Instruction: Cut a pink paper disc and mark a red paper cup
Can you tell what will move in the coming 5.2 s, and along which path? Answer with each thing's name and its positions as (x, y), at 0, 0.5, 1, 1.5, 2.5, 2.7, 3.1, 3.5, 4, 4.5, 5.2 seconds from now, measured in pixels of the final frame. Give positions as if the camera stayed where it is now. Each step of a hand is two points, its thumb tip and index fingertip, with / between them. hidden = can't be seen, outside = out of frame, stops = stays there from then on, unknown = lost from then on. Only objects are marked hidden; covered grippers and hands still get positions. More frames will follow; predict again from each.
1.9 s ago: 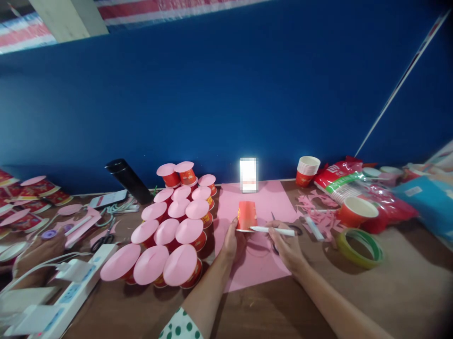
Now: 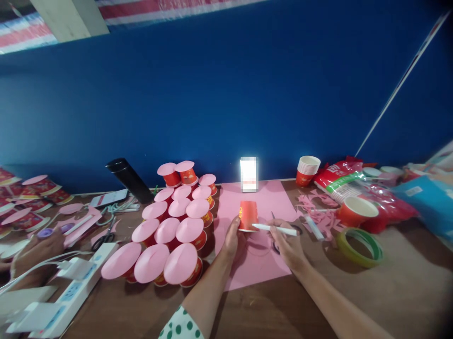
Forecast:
white marker pen: (275, 229) (273, 229) (273, 231) (277, 229) (278, 229) (277, 229) (277, 229) (276, 229) (276, 228) (277, 230) (289, 222)
right hand: (271, 226)/(266, 227) (270, 227)/(266, 229) (270, 227)/(266, 231) (273, 224)/(270, 229) (274, 224)/(271, 229) (273, 224)/(270, 228) (273, 224)/(269, 229) (272, 224)/(270, 230) (272, 225)/(269, 228) (273, 225)/(270, 230) (285, 218)/(279, 219)

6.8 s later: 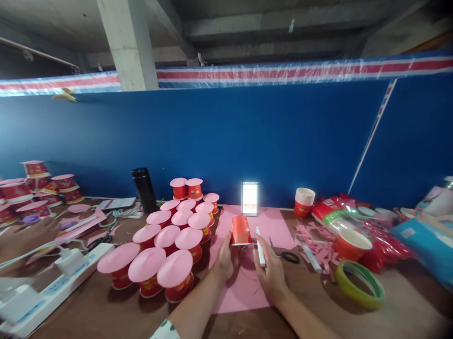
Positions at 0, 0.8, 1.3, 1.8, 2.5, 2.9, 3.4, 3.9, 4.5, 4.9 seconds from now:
white marker pen: (260, 247) (260, 250) (271, 246) (268, 256) (271, 251) (270, 251) (268, 250) (273, 248) (269, 249) (268, 249)
right hand: (257, 251)/(255, 235) (257, 253)/(255, 236) (267, 251)/(264, 236) (263, 256)/(260, 250) (268, 247)/(266, 251) stops

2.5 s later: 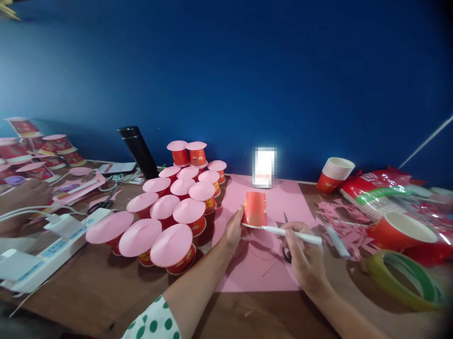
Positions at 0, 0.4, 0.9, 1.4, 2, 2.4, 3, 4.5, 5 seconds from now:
right hand: (287, 229)/(283, 233) (285, 230)/(281, 233) (284, 230)/(280, 232) (290, 228)/(285, 231) (286, 228)/(282, 231) (286, 228)/(282, 231) (286, 229)/(282, 231) (282, 236)/(275, 225) unknown

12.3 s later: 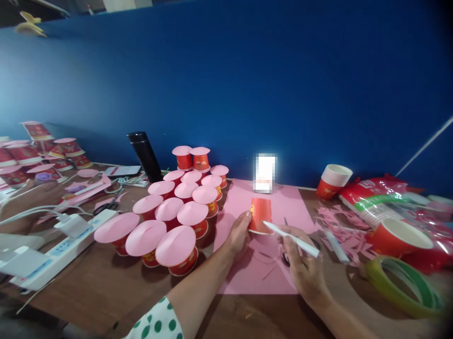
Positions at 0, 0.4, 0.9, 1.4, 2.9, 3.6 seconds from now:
right hand: (285, 238)/(278, 229) (285, 238)/(278, 232) (284, 239)/(279, 234) (287, 238)/(279, 235) (281, 239)/(278, 219) (278, 240)/(275, 220)

